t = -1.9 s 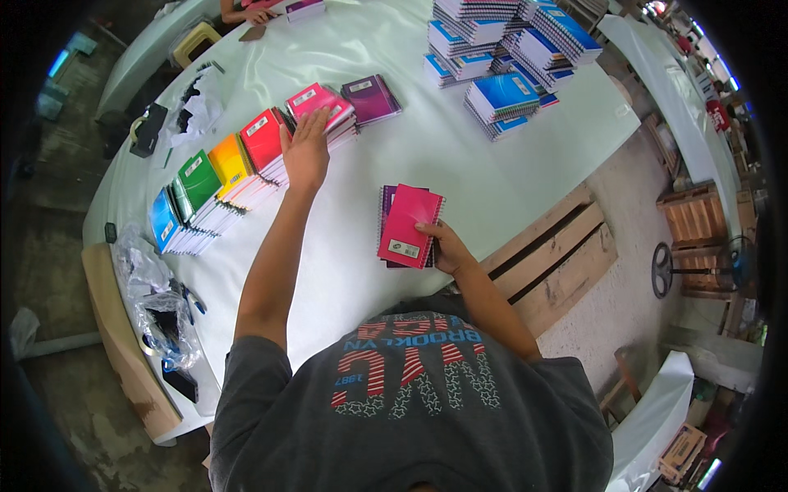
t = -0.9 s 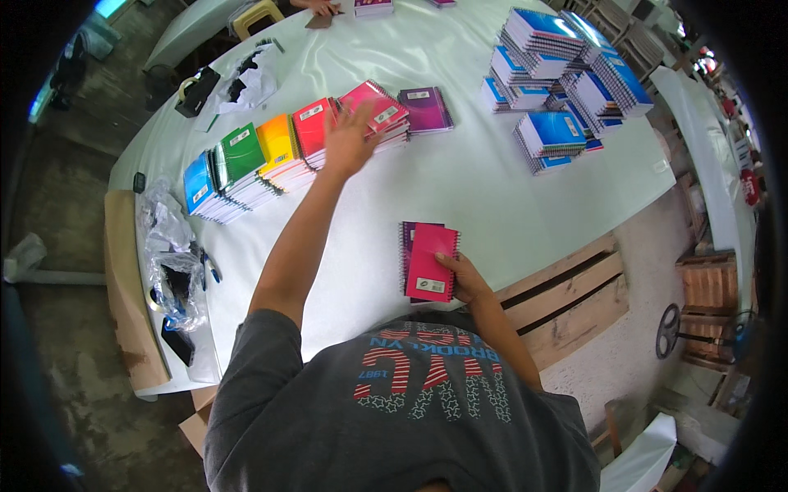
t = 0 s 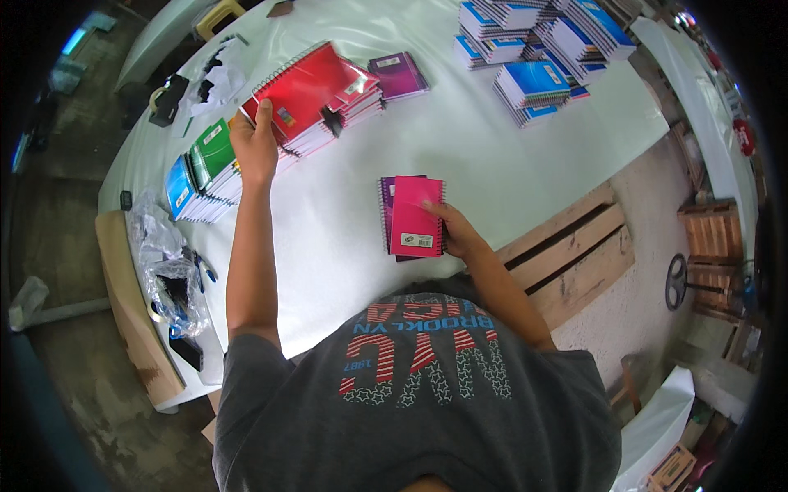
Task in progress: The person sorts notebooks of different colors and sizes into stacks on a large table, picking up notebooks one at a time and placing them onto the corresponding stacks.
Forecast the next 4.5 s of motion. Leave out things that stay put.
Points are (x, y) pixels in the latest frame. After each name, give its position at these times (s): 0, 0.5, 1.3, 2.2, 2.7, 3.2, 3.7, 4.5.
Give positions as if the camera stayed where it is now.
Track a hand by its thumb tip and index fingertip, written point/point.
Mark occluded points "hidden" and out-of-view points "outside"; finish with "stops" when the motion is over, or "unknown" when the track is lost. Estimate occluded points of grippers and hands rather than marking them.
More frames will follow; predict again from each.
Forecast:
stack of assorted spiral notebooks: (414, 218) (399, 214) (393, 223) (393, 211) (390, 221) (381, 215) (389, 215) (384, 204)
red spiral notebook: (299, 93) (400, 213) (397, 229) (394, 210) (391, 220) hidden hidden hidden
yellow spiral notebook: (250, 133) (250, 133) (250, 133) (246, 127) (252, 105) (376, 221) (385, 225) hidden
green spiral notebook: (213, 150) (213, 150) (213, 150) (213, 150) (213, 150) (213, 150) (213, 150) (392, 199)
left hand: (275, 101)/(275, 96) (363, 215)/(362, 187) (391, 241)/(384, 220) (271, 145)/(259, 139) (220, 131)/(229, 124) (375, 242)/(353, 200) (395, 239)/(384, 207) (325, 192)/(320, 166)
right hand: (427, 198)/(413, 198) (407, 223)/(398, 202) (393, 238)/(395, 216) (398, 202)/(393, 195) (399, 203)/(386, 204) (390, 236)/(389, 200) (391, 228)/(389, 199) (389, 201)/(382, 191)

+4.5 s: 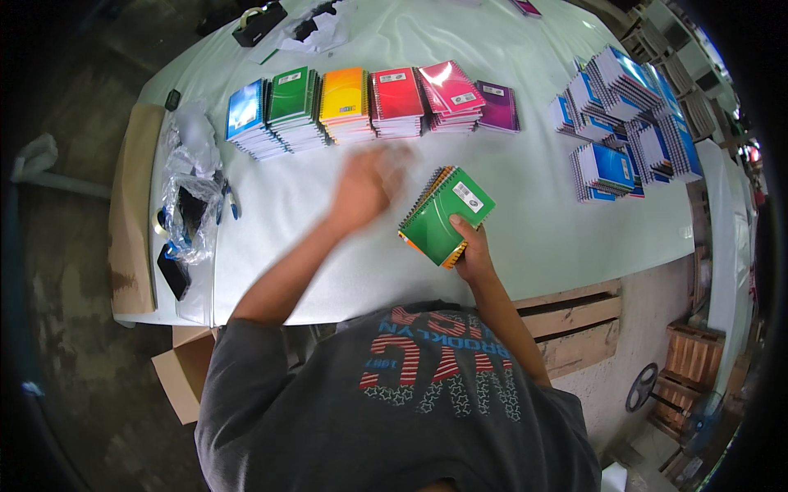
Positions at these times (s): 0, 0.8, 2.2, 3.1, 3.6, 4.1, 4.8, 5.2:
stack of assorted spiral notebooks: (446, 218) (429, 234) (427, 234) (423, 233) (438, 237) (428, 234) (434, 245) (428, 255)
green spiral notebook: (292, 93) (429, 242) hidden hidden (438, 237) (430, 233) hidden hidden
blue spiral notebook: (246, 108) (246, 108) (246, 108) (246, 108) (246, 108) (324, 186) hidden hidden
left hand: (398, 183)/(407, 157) (402, 233)/(388, 187) (424, 256)/(414, 223) (425, 258)/(421, 231) (361, 173)/(348, 159) (309, 157)/(317, 154) (429, 270)/(420, 225) (421, 280)/(430, 252)
right hand: (454, 217)/(447, 205) (437, 249)/(434, 212) (418, 259)/(440, 222) (418, 259)/(440, 222) (447, 243)/(442, 221) (446, 233)/(433, 221) (425, 267)/(448, 227) (426, 276)/(443, 238)

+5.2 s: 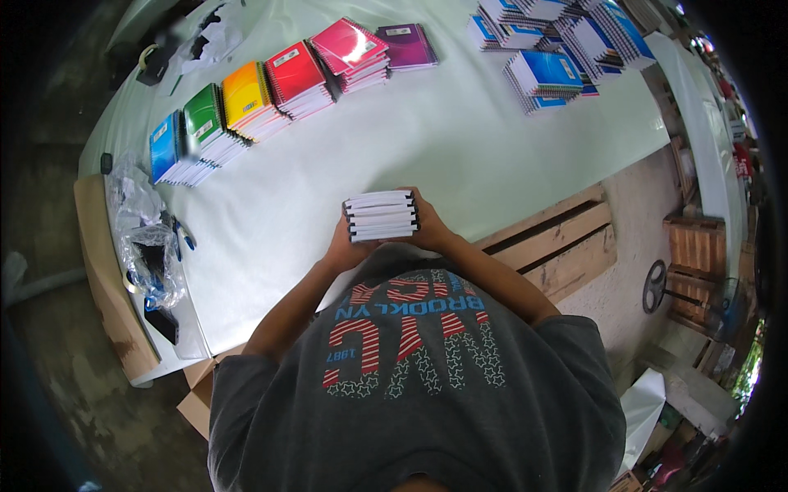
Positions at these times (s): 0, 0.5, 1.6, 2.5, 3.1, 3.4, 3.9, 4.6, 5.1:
stack of assorted spiral notebooks: (380, 215) (443, 160) (557, 55) stops
stack of assorted spiral notebooks: hidden hidden hidden (411, 35) (463, 98) (459, 117) (431, 118) (382, 173) (359, 173)
pink spiral notebook: (348, 46) (348, 46) (348, 46) (348, 46) (392, 41) (461, 121) (450, 127) hidden hidden
blue spiral notebook: hidden (445, 170) (561, 51) stops
red spiral notebook: (294, 71) (294, 71) (294, 71) (294, 71) (294, 71) (294, 71) (419, 121) (364, 180) hidden
yellow spiral notebook: (245, 93) (245, 93) (245, 93) (245, 93) (245, 93) (245, 93) (245, 93) (396, 174) (361, 178)
green spiral notebook: (203, 117) (203, 117) (203, 117) (203, 117) (203, 117) (203, 117) (203, 117) (203, 117) (252, 102)
left hand: (384, 241)/(384, 210) (456, 202)/(442, 155) (408, 49)/(392, 30) (414, 55)/(418, 45) (395, 80)/(399, 64) (357, 81)/(341, 52) (414, 139)/(412, 109) (327, 139)/(332, 130) (223, 145)/(230, 147)
right hand: (385, 236)/(392, 192) (460, 203)/(470, 152) (563, 120)/(550, 122) (483, 79)/(461, 84) (494, 71)/(451, 77) (464, 95)/(439, 98) (446, 94)/(420, 100) (395, 126)/(361, 149) (380, 149)/(353, 151)

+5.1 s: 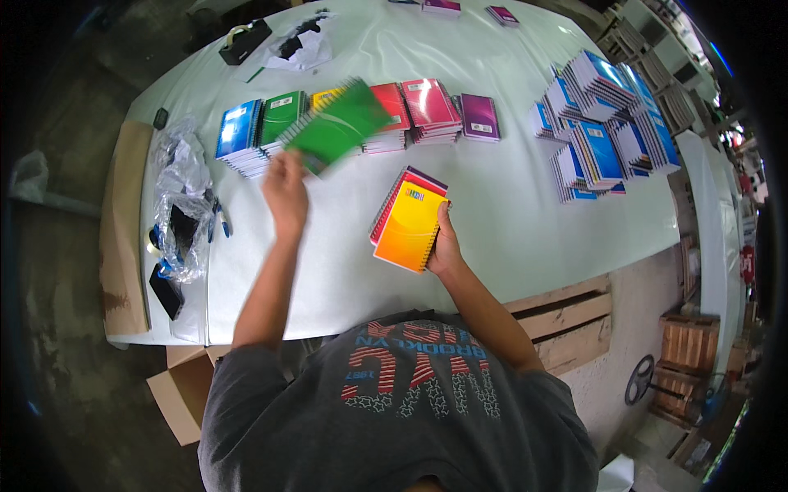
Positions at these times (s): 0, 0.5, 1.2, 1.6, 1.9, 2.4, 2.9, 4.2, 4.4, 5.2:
stack of assorted spiral notebooks: (410, 221) (408, 226) (405, 240) (394, 256) (396, 254) (407, 262) (417, 246) (441, 244) (443, 248) (432, 242)
yellow spiral notebook: (410, 226) (412, 259) (420, 272) (419, 286) hidden hidden hidden hidden hidden hidden
green spiral notebook: (336, 125) (407, 224) (403, 238) hidden hidden hidden hidden hidden hidden hidden
green spiral notebook: (282, 116) (282, 116) (279, 118) (389, 258) (396, 255) (407, 250) (417, 246) hidden hidden hidden
blue spiral notebook: (239, 128) (239, 128) (239, 128) (239, 128) (239, 128) (239, 128) (239, 128) (440, 242) (439, 244) (464, 244)
left hand: (300, 155)/(303, 159) (282, 142)/(275, 125) (277, 143)/(276, 131) (373, 218)/(373, 187) (397, 275)/(389, 236) (407, 280)/(395, 249) (341, 188)/(327, 172) (434, 254)/(426, 214) (441, 253)/(427, 217) (429, 244)/(425, 245)
right hand: (435, 206)/(409, 201) (424, 222)/(414, 209) (427, 229)/(409, 220) (409, 254)/(399, 228) (405, 271)/(421, 227) (400, 278)/(420, 244) (421, 248)/(417, 235) (448, 245)/(439, 230) (458, 250)/(454, 232) (492, 238)/(488, 239)

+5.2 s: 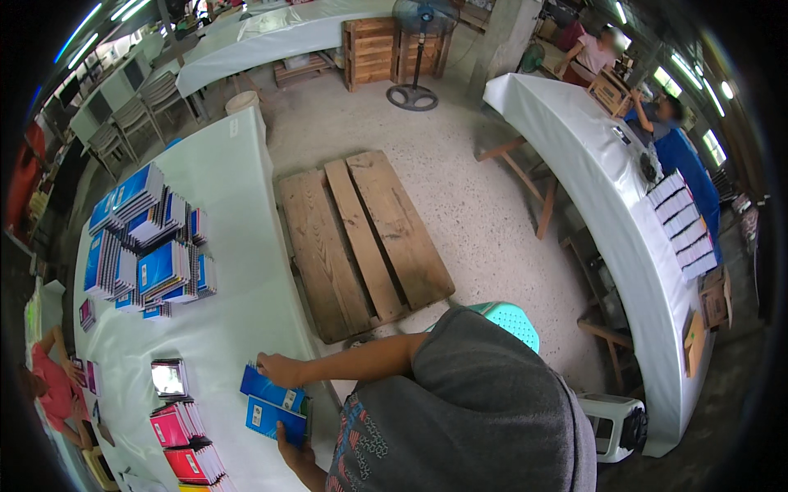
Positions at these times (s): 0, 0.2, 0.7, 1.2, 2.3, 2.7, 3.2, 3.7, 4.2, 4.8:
stack of assorted spiral notebooks: (278, 416) (280, 419) (275, 415) (282, 416) (283, 413) (284, 412) (276, 428) (288, 420) (291, 420) (307, 423)
blue spiral notebook: (272, 387) (248, 374) (271, 413) hidden (274, 429) (274, 426) hidden hidden hidden hidden
blue spiral notebook: outside outside outside outside outside outside (279, 439) hidden hidden hidden
left hand: (278, 424)/(285, 416) (278, 424)/(284, 418) (285, 418)/(267, 416) (299, 411)/(267, 422) (246, 470)/(239, 483) outside (293, 445)/(257, 454) (306, 419)/(278, 429) (309, 420)/(283, 428) (311, 424)/(287, 432)
right hand: (257, 369)/(262, 368) (244, 358)/(243, 360) (278, 404)/(255, 382) (296, 425)/(259, 393) (277, 409)/(280, 412) (274, 406)/(279, 408) (288, 428)/(260, 412) (307, 430)/(273, 411) (306, 426)/(274, 413) (305, 406)/(276, 416)

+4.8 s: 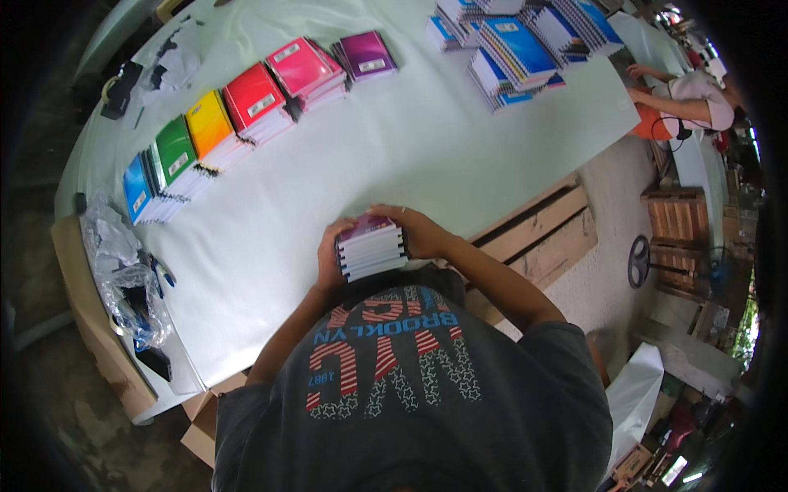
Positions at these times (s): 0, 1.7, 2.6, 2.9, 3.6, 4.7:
stack of assorted spiral notebooks: (371, 248) (371, 234) (361, 235) (361, 220) (375, 220) (370, 225)
left hand: (368, 252)/(349, 225) (375, 254)/(342, 208) (367, 248)/(358, 222) (365, 252)/(357, 217) stops
right hand: (390, 243)/(371, 211) (377, 264)/(382, 191) (370, 244)/(376, 208) (370, 245)/(379, 202) (370, 251)/(394, 200) (373, 244)/(385, 204)

